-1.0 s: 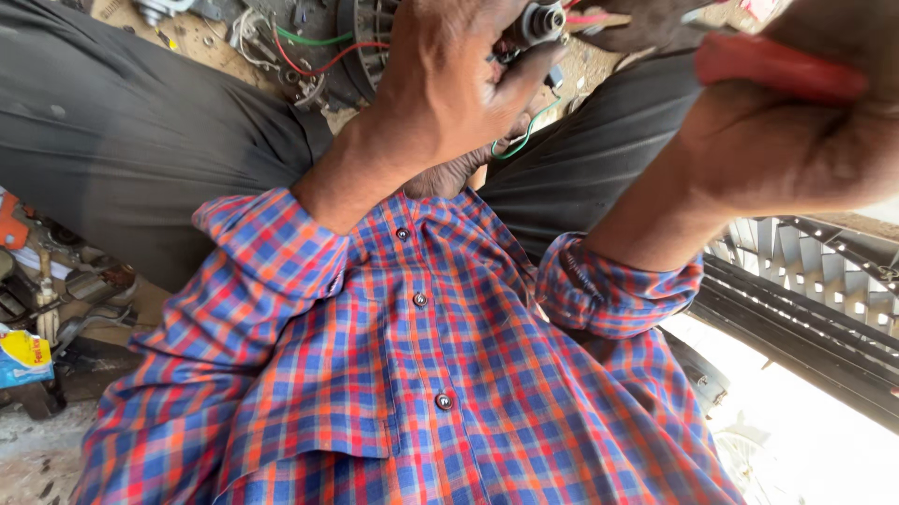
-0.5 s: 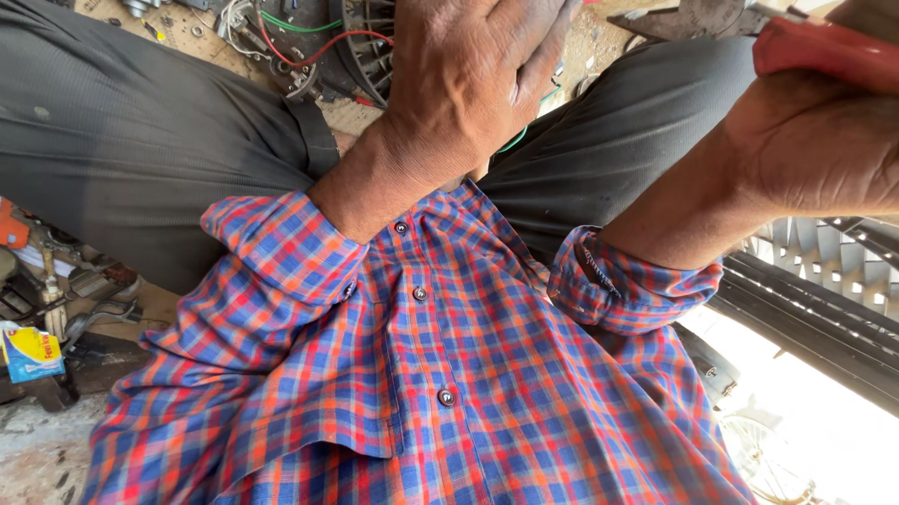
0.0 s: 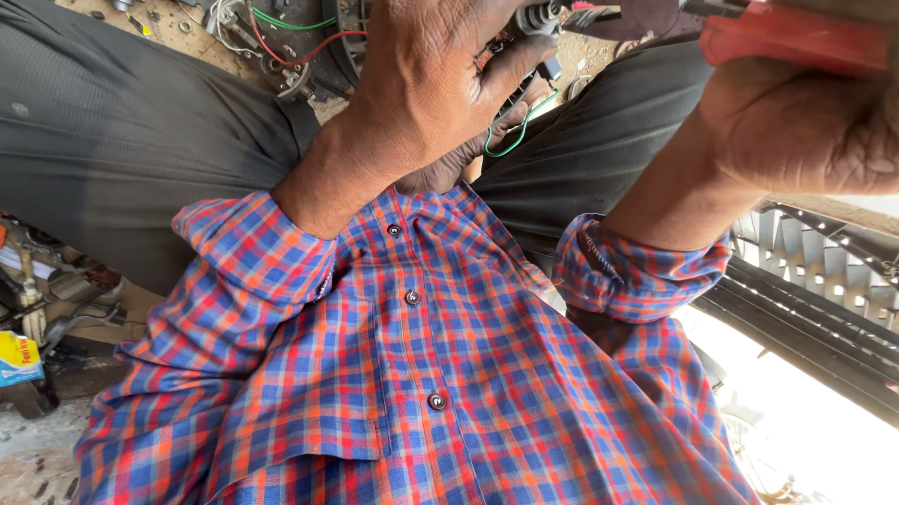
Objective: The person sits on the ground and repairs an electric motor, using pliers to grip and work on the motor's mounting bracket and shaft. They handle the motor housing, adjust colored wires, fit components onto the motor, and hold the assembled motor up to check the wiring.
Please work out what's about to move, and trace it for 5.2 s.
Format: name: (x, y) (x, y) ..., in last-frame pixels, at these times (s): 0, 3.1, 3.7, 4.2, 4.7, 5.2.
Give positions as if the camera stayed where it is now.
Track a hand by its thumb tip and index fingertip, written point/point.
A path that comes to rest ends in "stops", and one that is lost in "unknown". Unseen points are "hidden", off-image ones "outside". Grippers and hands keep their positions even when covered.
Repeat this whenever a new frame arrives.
electric motor with colored wires: hidden (510, 20) outside outside outside outside
red-handled pliers: (773, 31) hidden outside stops
right hand: outside/(819, 25) (440, 64)/outside (592, 37)/outside (567, 47)/outside (576, 35)/outside (592, 21)/outside

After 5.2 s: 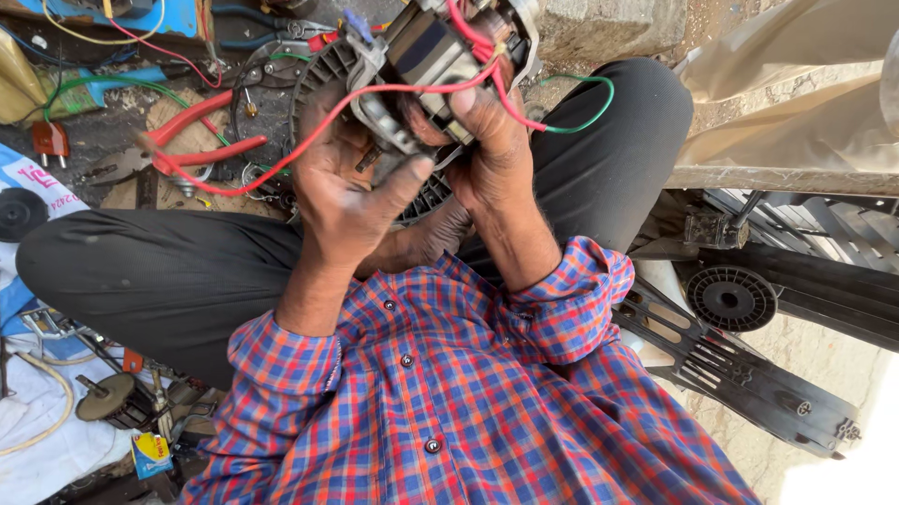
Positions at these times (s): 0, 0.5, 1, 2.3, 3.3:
electric motor with colored wires: (435, 67) (442, 71) stops
left hand: (427, 167)/(369, 79) (430, 152)/(391, 91) (431, 151)/(397, 87) (453, 184)/(391, 80) (449, 174)/(382, 68)
right hand: (468, 105)/(462, 54) (466, 100)/(461, 50) (458, 129)/(465, 56) (460, 119)/(471, 60) (458, 120)/(459, 81)

